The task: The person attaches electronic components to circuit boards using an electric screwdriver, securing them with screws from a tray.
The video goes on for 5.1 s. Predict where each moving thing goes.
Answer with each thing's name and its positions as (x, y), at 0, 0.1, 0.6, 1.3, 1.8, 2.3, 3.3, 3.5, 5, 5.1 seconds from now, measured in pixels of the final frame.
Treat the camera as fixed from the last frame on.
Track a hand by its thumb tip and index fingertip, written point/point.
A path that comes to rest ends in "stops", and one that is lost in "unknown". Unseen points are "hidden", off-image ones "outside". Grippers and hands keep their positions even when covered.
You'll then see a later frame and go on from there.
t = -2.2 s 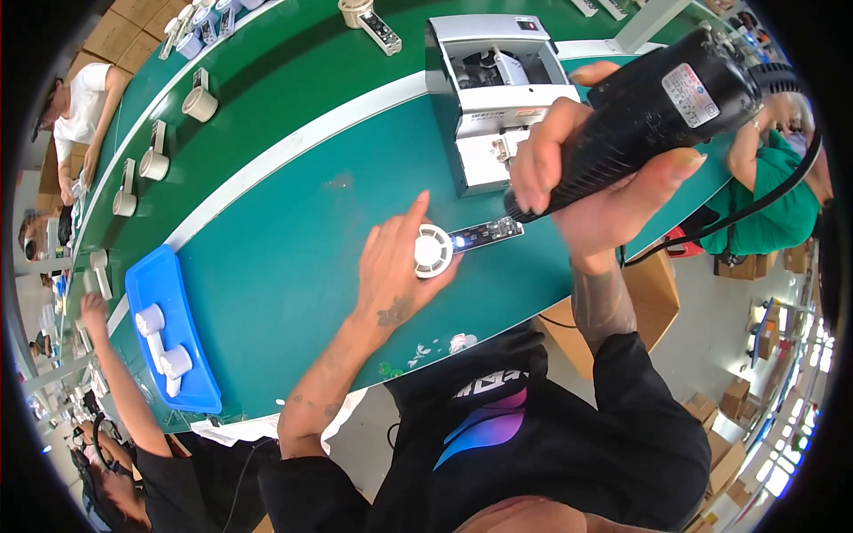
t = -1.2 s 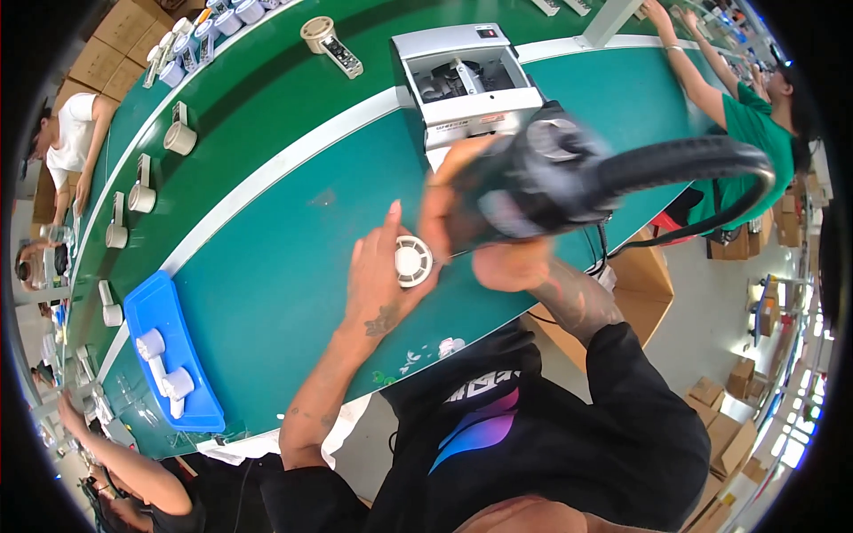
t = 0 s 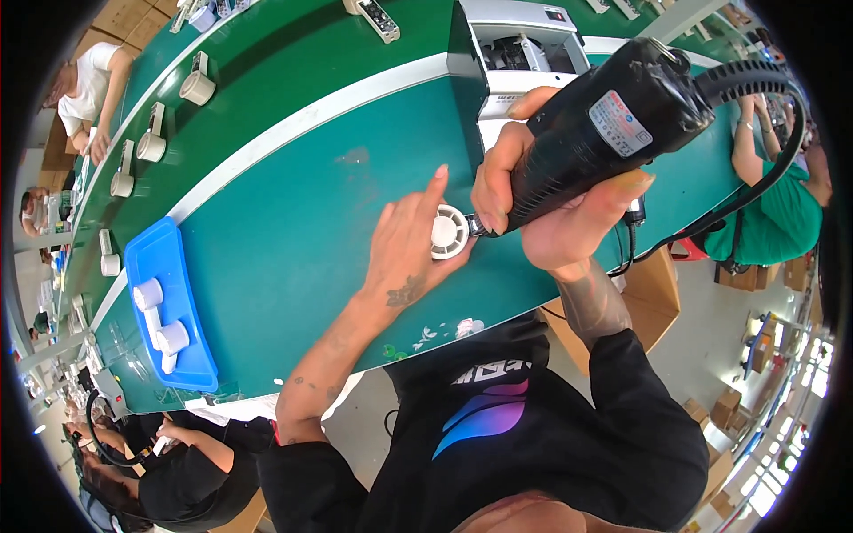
black electric screwdriver: (597, 133) (613, 142) (594, 201) (660, 174) (690, 158) (668, 68) (628, 146) (628, 166) (649, 151) (650, 150)
beige handheld fan with exposed circuit board: (454, 231) (456, 231) (449, 235) (276, 12) (257, 25) stops
beige handheld fan with exposed circuit board: (369, 13) (369, 13) (369, 13) (369, 13) (351, 9) (430, 232) (454, 233) stops
left hand: (466, 241)/(441, 166) (466, 242)/(441, 167) (459, 245)/(455, 178) (281, 37)/(251, 50) (322, 28)/outside (404, 253)/(395, 228) (442, 254)/(427, 237) stops
right hand: (669, 201)/(502, 103) (673, 210)/(507, 104) (622, 305)/(494, 174) (707, 205)/(622, 131) (738, 193)/(693, 127) (721, 118)/(598, 38) (670, 207)/(563, 119) (682, 215)/(567, 127) (717, 192)/(610, 107) (717, 192)/(612, 107)

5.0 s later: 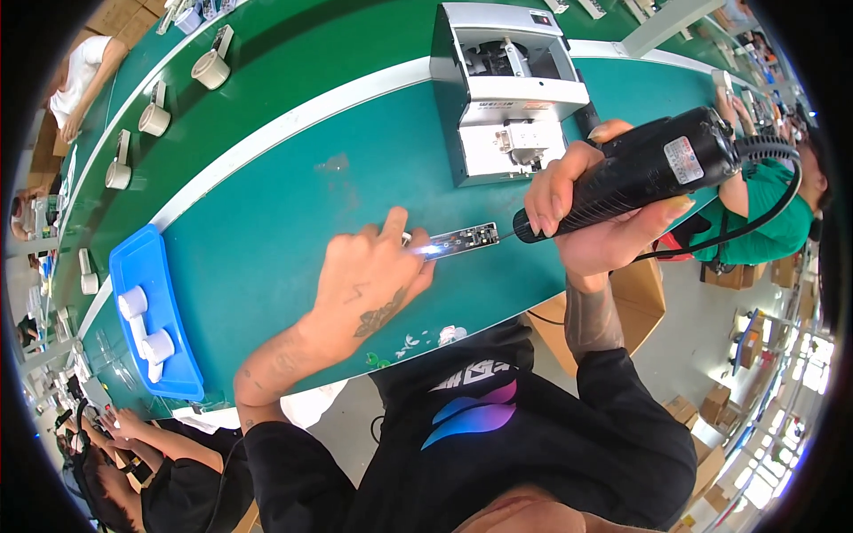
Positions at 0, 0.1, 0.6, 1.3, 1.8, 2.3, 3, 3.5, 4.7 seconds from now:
black electric screwdriver: (629, 171) (630, 169) (633, 212) (642, 71) (604, 111) (557, 122) (692, 113) (623, 108) (569, 189)
beige handheld fan with exposed circuit board: (432, 248) (432, 247) (432, 246) (453, 239) (450, 239) (443, 240) (452, 230) (449, 229) (427, 237)
left hand: (421, 265)/(404, 253) (422, 265)/(405, 253) (421, 265)/(403, 253) (446, 275)/(435, 214) (430, 275)/(424, 214) (421, 269)/(421, 215) (429, 271)/(438, 214) (430, 270)/(437, 211) (424, 268)/(429, 215)
right hand: (699, 215)/(590, 122) (699, 215)/(592, 122) (681, 298)/(583, 174) (727, 114)/(601, 22) (688, 167)/(521, 68) (625, 194)/(462, 110) (761, 178)/(638, 40) (698, 137)/(563, 65) (619, 267)/(472, 180)

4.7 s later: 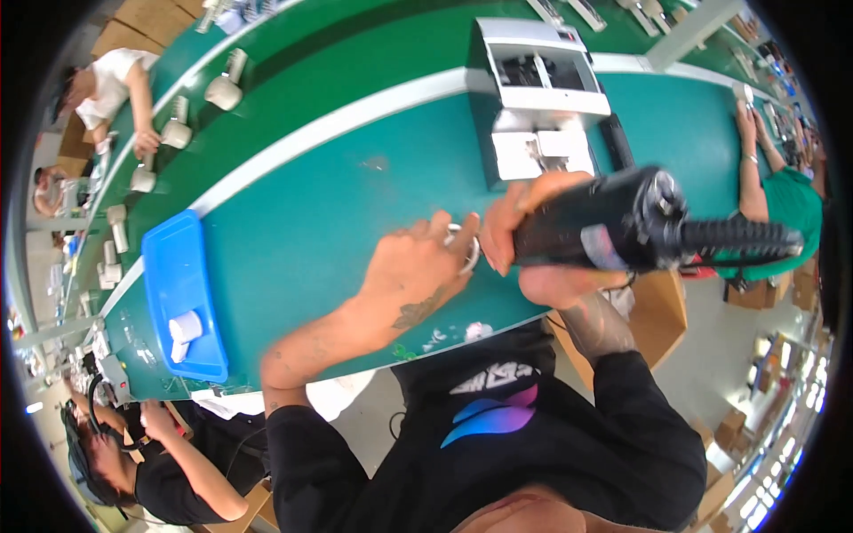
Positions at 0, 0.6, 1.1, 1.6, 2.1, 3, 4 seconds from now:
black electric screwdriver: (597, 224) (614, 131) (576, 147) (575, 157) (632, 164) (704, 177) (663, 143)
beige handheld fan with exposed circuit board: (467, 248) (355, 121) (331, 22) (339, 5) stops
beige handheld fan with exposed circuit board: hidden outside outside outside outside (500, 218) (491, 221)
left hand: (462, 275)/(470, 225) (344, 148)/(325, 128) (328, 32)/(293, 28) (513, 5)/outside (416, 4)/outside (465, 246)/(452, 200) (474, 245)/(465, 219)
right hand: (631, 303)/(511, 205) (658, 111)/(589, 115) (616, 137)/(536, 154) (617, 144)/(511, 161) (668, 167)/(560, 115) (735, 211)/(634, 145) (696, 162)/(618, 136)

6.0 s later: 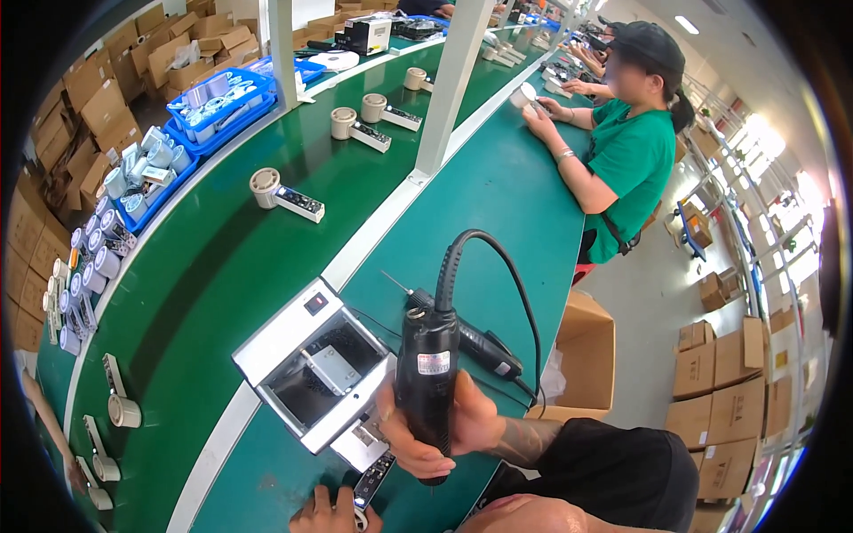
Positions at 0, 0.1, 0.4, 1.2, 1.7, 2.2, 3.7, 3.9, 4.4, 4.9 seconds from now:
black electric screwdriver: (428, 384) (425, 384) (434, 378) (430, 378) (428, 378) (429, 378) (596, 355) (610, 400) (406, 419) (501, 437)
beige handheld fan with exposed circuit board: (365, 492) (365, 492) (368, 491) (368, 491) (368, 491) (369, 491) (369, 483) (372, 484) (379, 480) (377, 477)
left hand: (371, 511)/(348, 492) (369, 511)/(348, 493) (370, 512)/(347, 489) (372, 513)/(348, 488) (372, 513)/(349, 486) (373, 513)/(350, 488) (373, 500)/(357, 492) (377, 500)/(358, 491) (385, 493)/(364, 486) (384, 490)/(364, 481)

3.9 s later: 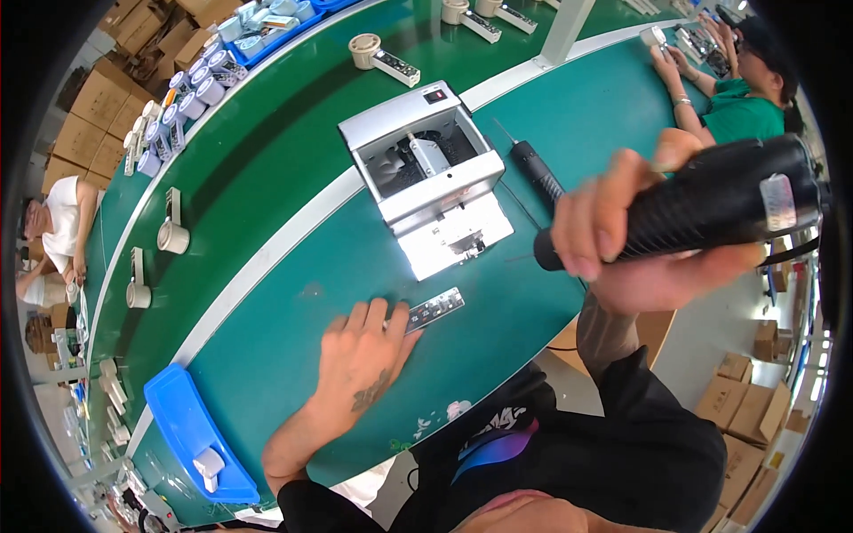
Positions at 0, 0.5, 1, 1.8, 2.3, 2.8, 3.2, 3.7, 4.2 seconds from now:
black electric screwdriver: (693, 207) (505, 142) (589, 202) (522, 225) (555, 262) (532, 152) (538, 237) (549, 229) (570, 257)
right hand: (759, 260)/(658, 136) (485, 216)/(449, 124) (641, 265)/(514, 156) (538, 289)/(463, 207) (607, 317)/(485, 234) (580, 213)/(470, 126) (595, 290)/(474, 207) (613, 271)/(488, 201) (647, 307)/(526, 220)

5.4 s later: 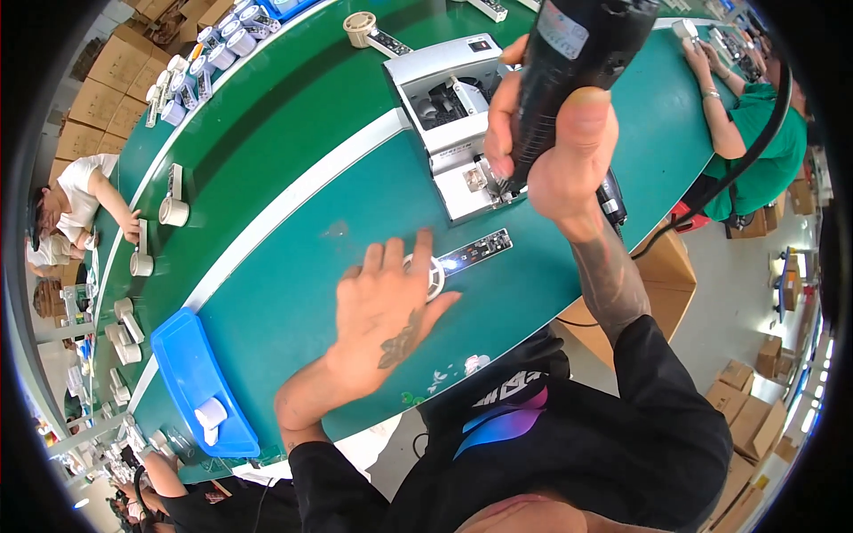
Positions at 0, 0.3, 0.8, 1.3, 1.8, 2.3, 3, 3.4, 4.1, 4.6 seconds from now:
black electric screwdriver: (566, 73) (591, 146) (485, 141) (475, 178) (644, 109) (591, 160) (539, 209) (546, 220) (609, 167) (575, 161)
beige handheld fan with exposed circuit board: (448, 265) (443, 268) (436, 272) (431, 277) (453, 263) (450, 267) (439, 276) (441, 275) (236, 135) (218, 131)
left hand: (449, 289)/(426, 241) (429, 307)/(412, 251) (429, 307)/(411, 249) (429, 308)/(413, 252) (439, 299)/(420, 251) (441, 299)/(421, 254) (442, 301)/(421, 261) (443, 301)/(422, 260) (233, 135)/(221, 166) (324, 60)/(336, 31)
right hand: (623, 119)/(513, 48) (644, 205)/(491, 102) (527, 185)/(418, 138) (505, 252)/(411, 182) (726, 177)/(567, 38) (657, 211)/(500, 124) (575, 283)/(459, 182) (567, 304)/(458, 199) (664, 184)/(571, 122) (627, 162)/(536, 134)

